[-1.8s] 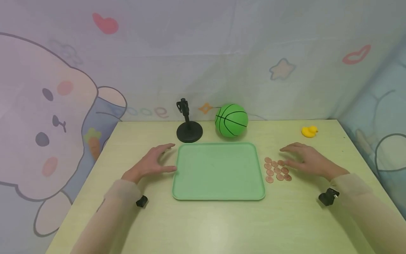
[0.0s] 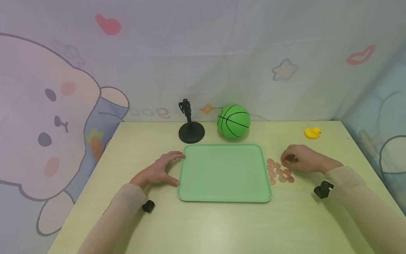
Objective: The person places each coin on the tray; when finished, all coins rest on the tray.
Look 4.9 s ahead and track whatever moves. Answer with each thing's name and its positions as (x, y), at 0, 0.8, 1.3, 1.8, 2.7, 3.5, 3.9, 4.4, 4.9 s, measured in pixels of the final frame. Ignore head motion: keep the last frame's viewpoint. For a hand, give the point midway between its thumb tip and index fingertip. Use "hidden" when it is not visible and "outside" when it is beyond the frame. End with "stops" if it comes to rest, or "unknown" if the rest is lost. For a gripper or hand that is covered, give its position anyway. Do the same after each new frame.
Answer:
copper coin: (284, 164) (285, 163) (285, 163) (285, 162) (253, 153) (226, 156) (218, 156) (213, 157) (213, 158)
right hand: (277, 162) (278, 162) (277, 162) (276, 161) (247, 152) (221, 154) (214, 154) (210, 156) (209, 156)

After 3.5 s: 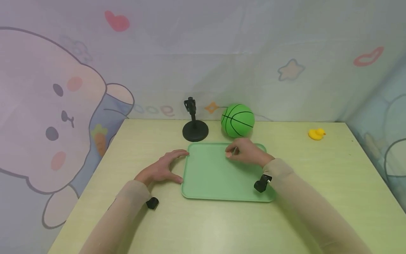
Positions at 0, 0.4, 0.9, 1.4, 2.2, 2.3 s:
copper coin: (229, 155) (221, 154) (217, 156) stops
right hand: (224, 153) (217, 152) (213, 154) (213, 154) (238, 156) (243, 156)

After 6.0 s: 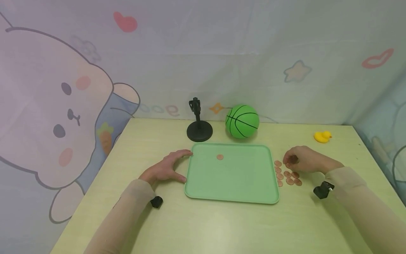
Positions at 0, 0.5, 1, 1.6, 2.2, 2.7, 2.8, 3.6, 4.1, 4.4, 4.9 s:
copper coin: (289, 166) (289, 166) (289, 165) (291, 166) (292, 165) (281, 159) (277, 158) (250, 157) (237, 157) (232, 157) (231, 157)
right hand: (280, 164) (280, 164) (281, 164) (282, 165) (283, 164) (273, 158) (269, 158) (245, 156) (231, 155) (227, 155) (227, 155)

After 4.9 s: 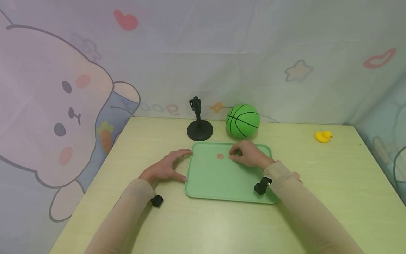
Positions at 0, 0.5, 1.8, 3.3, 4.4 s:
right hand: (227, 155) (227, 155) (260, 155) (271, 160) (272, 161)

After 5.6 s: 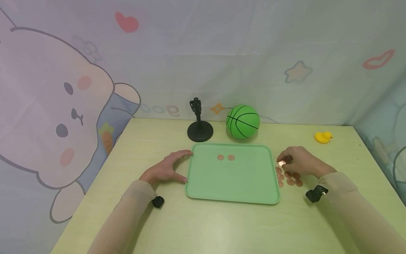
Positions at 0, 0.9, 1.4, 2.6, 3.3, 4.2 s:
copper coin: (282, 163) (285, 163) (279, 157) (248, 155) (243, 157) (242, 157)
right hand: (274, 162) (276, 163) (270, 157) (242, 155) (238, 157) (238, 155)

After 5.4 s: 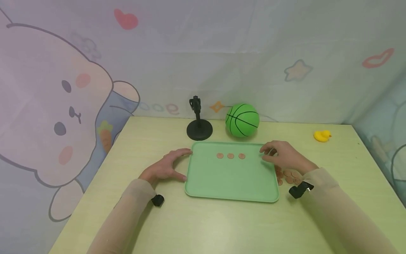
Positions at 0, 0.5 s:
right hand: (257, 154) (269, 155)

